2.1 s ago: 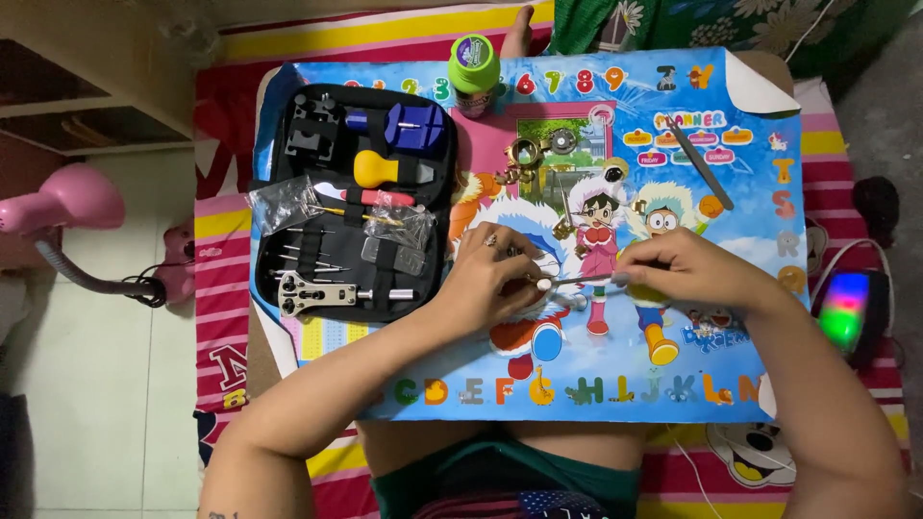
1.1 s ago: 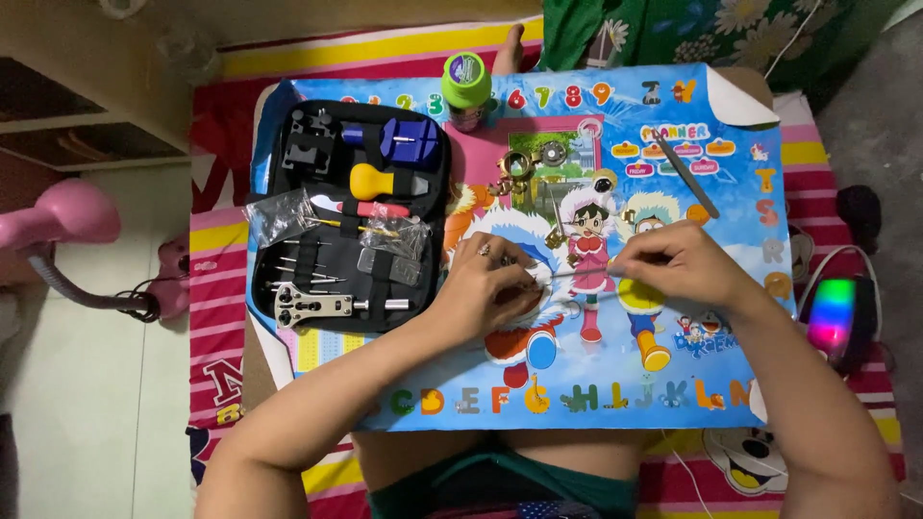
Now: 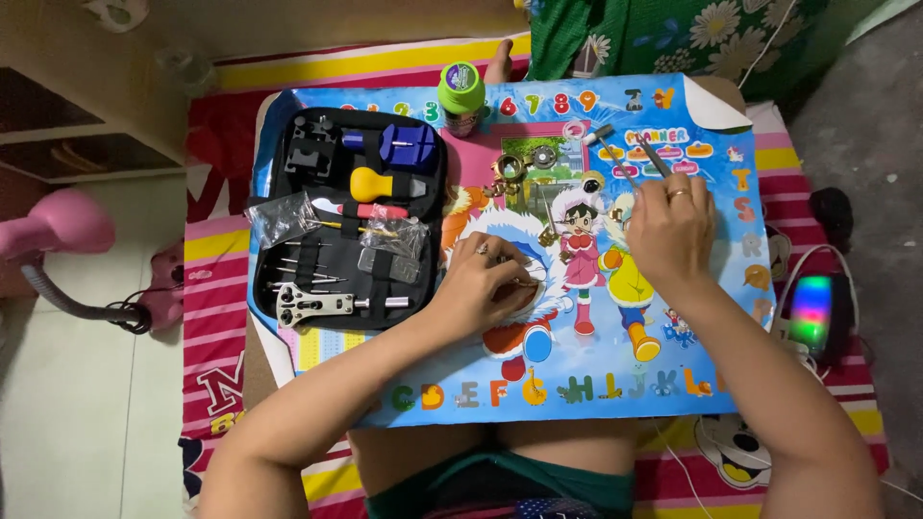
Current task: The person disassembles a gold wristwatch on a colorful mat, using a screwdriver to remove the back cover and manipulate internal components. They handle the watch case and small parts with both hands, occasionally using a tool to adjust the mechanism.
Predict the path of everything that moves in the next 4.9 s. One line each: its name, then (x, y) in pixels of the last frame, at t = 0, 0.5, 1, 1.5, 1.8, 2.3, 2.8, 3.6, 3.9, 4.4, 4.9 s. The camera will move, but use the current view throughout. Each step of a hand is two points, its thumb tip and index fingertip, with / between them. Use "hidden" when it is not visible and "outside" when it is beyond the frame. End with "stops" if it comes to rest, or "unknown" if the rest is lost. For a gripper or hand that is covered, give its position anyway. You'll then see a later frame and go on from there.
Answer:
thin metal pin punch: (549, 216) (549, 216) (549, 216) (549, 216) (549, 216) (538, 227) (525, 239) (511, 227) stops
left hand: (530, 290)/(525, 282) (527, 288)/(524, 282) (528, 286)/(514, 286) (523, 278)/(521, 278) (521, 280)/(522, 275) (520, 281)/(523, 275) (521, 281)/(525, 275) (522, 281)/(526, 274) (521, 281)/(525, 275) (519, 276)/(525, 272) (518, 271)/(520, 266)
right hand: (640, 190)/(642, 189) (602, 211)/(594, 214) (581, 229)/(575, 230) (570, 240)/(564, 242) (551, 249)/(546, 246) (561, 253)/(532, 241) (570, 252)/(541, 248) (559, 267)/(550, 273) (554, 262)/(558, 257) (564, 278)/(564, 270) (553, 276)/(557, 280)

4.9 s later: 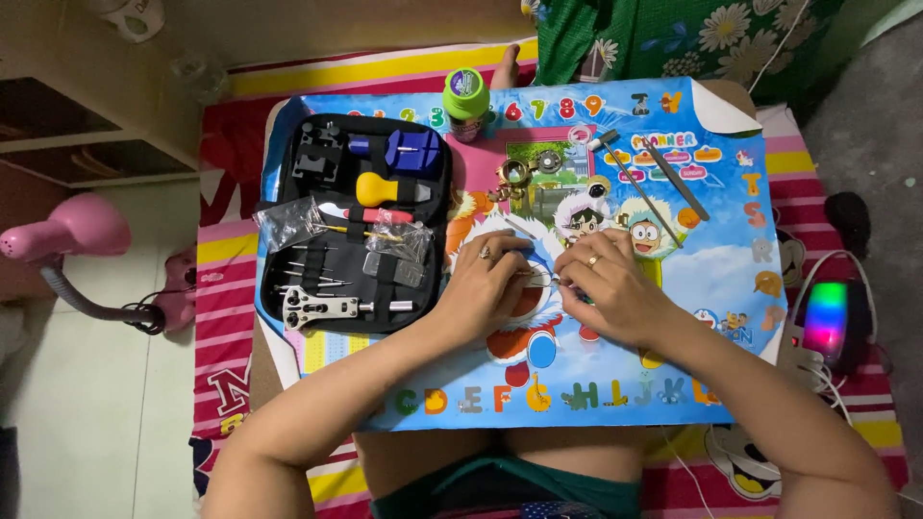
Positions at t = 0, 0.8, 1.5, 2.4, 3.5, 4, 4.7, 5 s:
right hand: (558, 280)/(562, 285) (557, 283)/(552, 283) (562, 279)/(538, 274) (556, 276)/(539, 265) (552, 276)/(531, 261) (544, 281)/(528, 268) (618, 231)/(605, 234) (605, 233)/(578, 223)

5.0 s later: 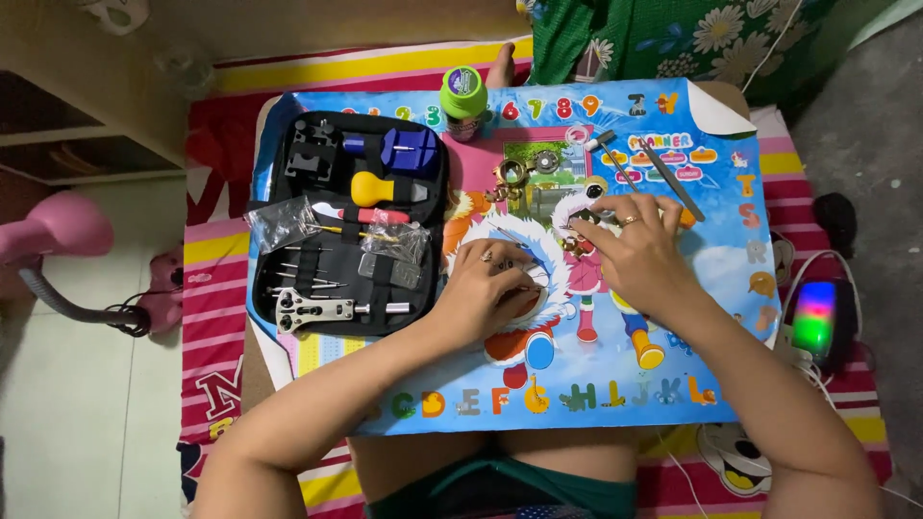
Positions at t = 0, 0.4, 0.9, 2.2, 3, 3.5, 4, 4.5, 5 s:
right hand: (604, 235)/(577, 225) (612, 231)/(598, 229) (600, 224)/(603, 235) (544, 295)/(530, 292) stops

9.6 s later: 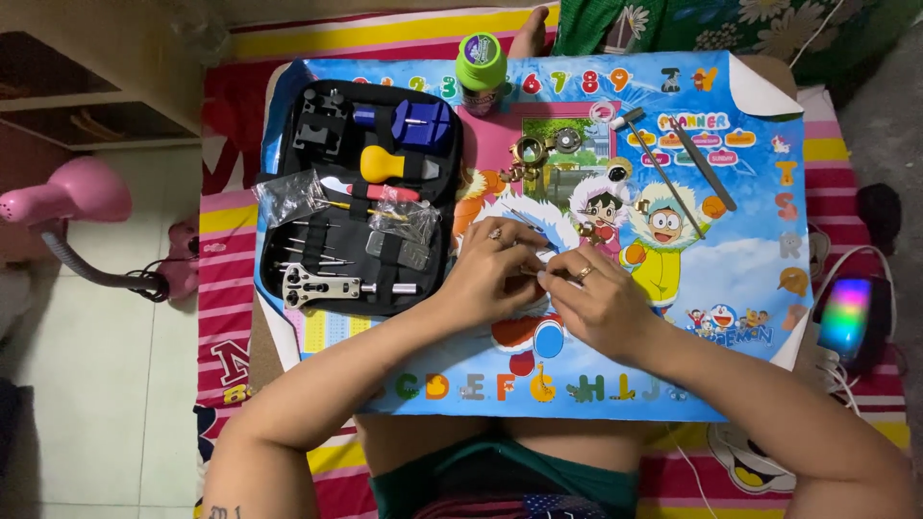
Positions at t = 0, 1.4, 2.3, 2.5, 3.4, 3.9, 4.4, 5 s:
small watchmaker's hammer: (663, 176) (606, 230) (595, 262) (599, 261) (600, 276) (677, 156) (668, 174) (668, 174)
gold metal watch band: (529, 271) (530, 271) (527, 268) (529, 269) (530, 269) (537, 268) (539, 272) (538, 293)
left hand: (538, 283)/(538, 271) (541, 278)/(536, 270) (538, 277)/(529, 268) (538, 276)/(534, 269) (541, 277)/(539, 266) (547, 277)/(547, 268) (532, 250)/(548, 261) (533, 238)/(562, 273)
right hand: (549, 281)/(544, 282) (649, 244)/(638, 233) (642, 268)/(628, 261) (650, 266)/(639, 256) (647, 282)/(642, 270) (702, 188)/(705, 178) (615, 232)/(606, 230) (562, 297)/(554, 282)

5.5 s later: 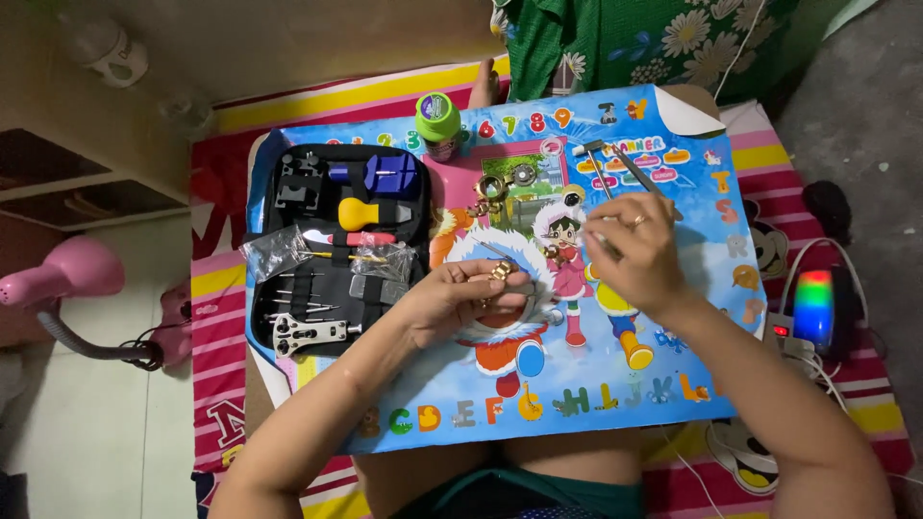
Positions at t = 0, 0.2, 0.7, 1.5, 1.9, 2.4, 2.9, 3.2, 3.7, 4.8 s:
gold metal watch band: (495, 280) (497, 286) (498, 292) (493, 292) (497, 293) (489, 274) (504, 288) (508, 290) (511, 298) (547, 310)
left hand: (494, 288)/(510, 269) (499, 283)/(514, 274) (501, 287)/(513, 282) (508, 302)/(515, 288) (511, 303)/(518, 291) (494, 281)/(499, 268) (508, 291)/(512, 284) (509, 296)/(514, 289) (514, 310)/(517, 303) (543, 316)/(536, 309)
right hand: (584, 232)/(584, 233) (593, 223)/(587, 226) (553, 246)/(553, 246) (545, 261)/(538, 244) (544, 267)/(546, 266) (547, 273)/(541, 280) (531, 287)/(513, 282) (525, 290)/(516, 286) (537, 306)/(524, 302) (557, 314)/(558, 311)

